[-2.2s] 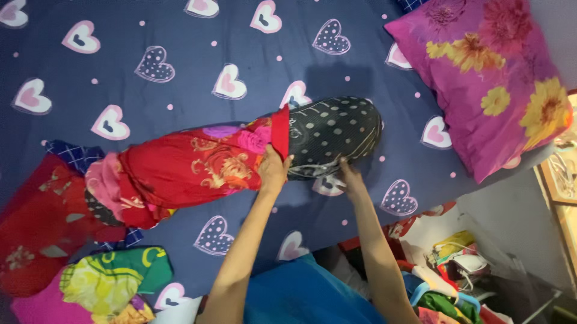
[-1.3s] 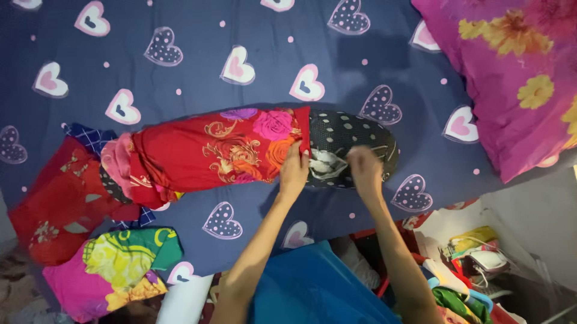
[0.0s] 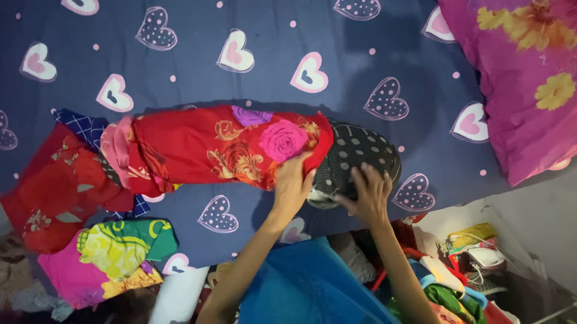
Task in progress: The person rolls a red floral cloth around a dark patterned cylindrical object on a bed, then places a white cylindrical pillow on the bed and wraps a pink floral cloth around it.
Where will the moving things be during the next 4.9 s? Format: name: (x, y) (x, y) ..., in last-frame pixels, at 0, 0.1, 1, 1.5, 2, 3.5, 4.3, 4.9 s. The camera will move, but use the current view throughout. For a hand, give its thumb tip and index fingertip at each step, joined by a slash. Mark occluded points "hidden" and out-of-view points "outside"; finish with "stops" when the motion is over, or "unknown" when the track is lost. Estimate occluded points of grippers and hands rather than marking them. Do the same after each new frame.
red floral bolster cover: (218, 147) (220, 144) (205, 117) (208, 110) (205, 122) (240, 85) (235, 102) (239, 95)
dark patterned bolster pillow: (356, 162) (358, 161) (349, 102) (357, 102) (357, 102) (312, 197) (329, 194) (322, 202)
left hand: (312, 173)/(306, 155) (301, 179)/(291, 163) (287, 118)/(275, 103) (297, 113)/(298, 110) (304, 115)/(301, 113) (326, 169)/(324, 166) (301, 173)/(297, 176) (302, 199)/(292, 185)
right hand: (338, 199)/(356, 172) (334, 214)/(343, 186) (341, 107)/(356, 87) (303, 136)/(303, 119) (313, 121)/(311, 113) (332, 140)/(339, 139) (298, 186)/(300, 162) (319, 170)/(324, 159)

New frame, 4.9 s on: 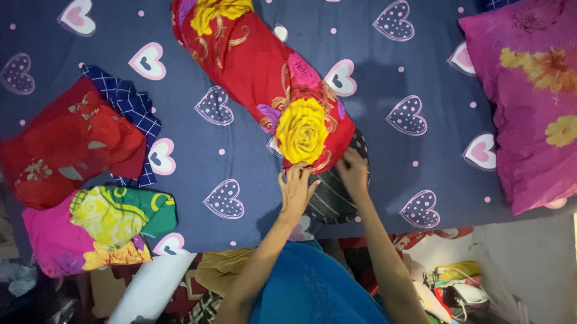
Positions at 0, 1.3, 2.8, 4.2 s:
red floral bolster cover: (269, 76) (225, 101) (228, 130) (239, 136)
dark patterned bolster pillow: (335, 191) (374, 145) (365, 184) (373, 192)
left hand: (318, 184)/(311, 168) (329, 131)/(318, 127) (327, 148)/(313, 138) (347, 198)/(341, 184)
right hand: (336, 159)/(341, 149) (335, 166)/(338, 145) (339, 169)/(342, 146) (372, 154)/(382, 142)

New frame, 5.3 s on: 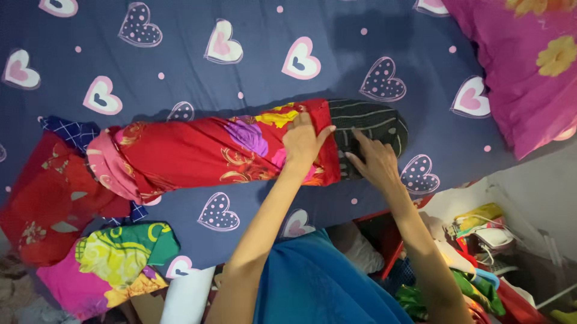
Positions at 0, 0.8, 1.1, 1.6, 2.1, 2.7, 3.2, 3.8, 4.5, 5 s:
red floral bolster cover: (216, 151) (226, 162) (231, 159) (225, 165) (245, 163) (291, 152) (300, 156) (277, 189) (236, 249) (256, 163)
dark patterned bolster pillow: (368, 135) (373, 146) (378, 134) (372, 147) (392, 90) (424, 98) (427, 114) (207, 196) (167, 244) (403, 93)
left hand: (330, 125)/(308, 117) (357, 138)/(350, 142) (328, 136)/(326, 130) (341, 131)/(330, 132) (366, 116)/(357, 123) (217, 177)/(202, 166) (209, 190)/(209, 191) (164, 194)/(168, 180) (102, 219)/(103, 214) (134, 184)/(126, 170)
right hand: (347, 155)/(356, 135) (355, 160)/(348, 157) (364, 147)/(362, 145) (345, 123)/(349, 119) (381, 105)/(379, 105) (378, 133)/(393, 111) (236, 234)/(239, 203) (255, 230)/(256, 220) (205, 269)/(208, 250) (225, 207)/(225, 178)

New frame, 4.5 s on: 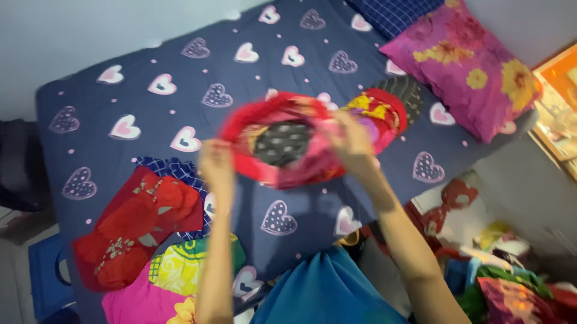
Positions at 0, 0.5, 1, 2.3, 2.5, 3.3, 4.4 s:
red floral bolster cover: (332, 135) (304, 146) (295, 143) (319, 53) (296, 57) (289, 94) (274, 106)
dark patterned bolster pillow: (283, 144) (398, 77) (389, 73) (398, 105) (360, 139) (347, 169) (313, 194)
left hand: (226, 148)/(225, 146) (216, 163)/(208, 155) (319, 119)/(314, 113) (422, 52)/(419, 52) (403, 88)/(400, 83) (368, 166)/(354, 147) (273, 155)/(264, 148)
right hand: (324, 130)/(325, 117) (299, 153)/(296, 135) (372, 110)/(370, 105) (410, 72)/(395, 72) (381, 116)/(372, 118) (346, 125)/(339, 118) (340, 212)/(305, 158)

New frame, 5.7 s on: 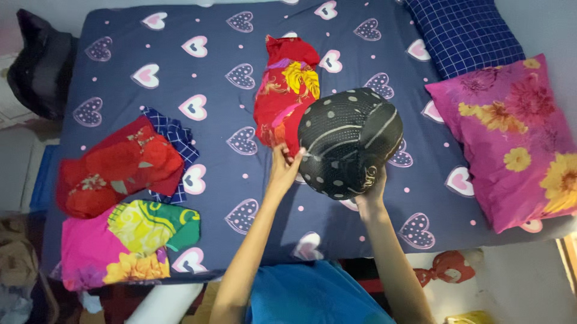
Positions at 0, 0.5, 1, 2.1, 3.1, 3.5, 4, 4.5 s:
red floral bolster cover: (284, 99) (316, 88) (370, 86) (375, 60) (372, 63) (368, 77) (383, 85) (390, 104)
dark patterned bolster pillow: (350, 142) (407, 120) (423, 137) (406, 122) (396, 131) (399, 150) hidden hidden
left hand: (299, 154)/(286, 147) (335, 123)/(329, 117) (418, 129)/(413, 129) (366, 124)/(367, 115) (389, 112)/(383, 111) (405, 129)/(394, 114) (415, 149)/(411, 136) (440, 173)/(437, 156)
right hand: (380, 159)/(364, 150) (399, 169)/(425, 132) (376, 157)/(375, 147) (449, 93)/(426, 88) (354, 116)/(360, 100) (408, 124)/(414, 116) (427, 140)/(417, 131) (459, 151)/(449, 149)

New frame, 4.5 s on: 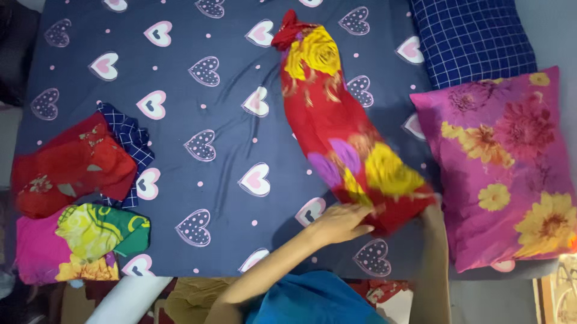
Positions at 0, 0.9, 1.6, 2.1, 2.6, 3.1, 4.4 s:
red floral bolster cover: (341, 131) (366, 140) (231, 109) (255, 121) (266, 129) (242, 159) (239, 156)
left hand: (371, 230)/(372, 208) (276, 118)/(276, 118) (129, 138)/(129, 139) (235, 190)/(225, 172) (251, 214)/(250, 200) (236, 215)/(236, 205) (231, 200)/(228, 191)
right hand: (416, 184)/(407, 179) (366, 172)/(373, 154) (406, 130)/(420, 100) (302, 162)/(298, 151) (295, 202)/(309, 192) (253, 209)/(259, 202) (265, 198)/(276, 192)

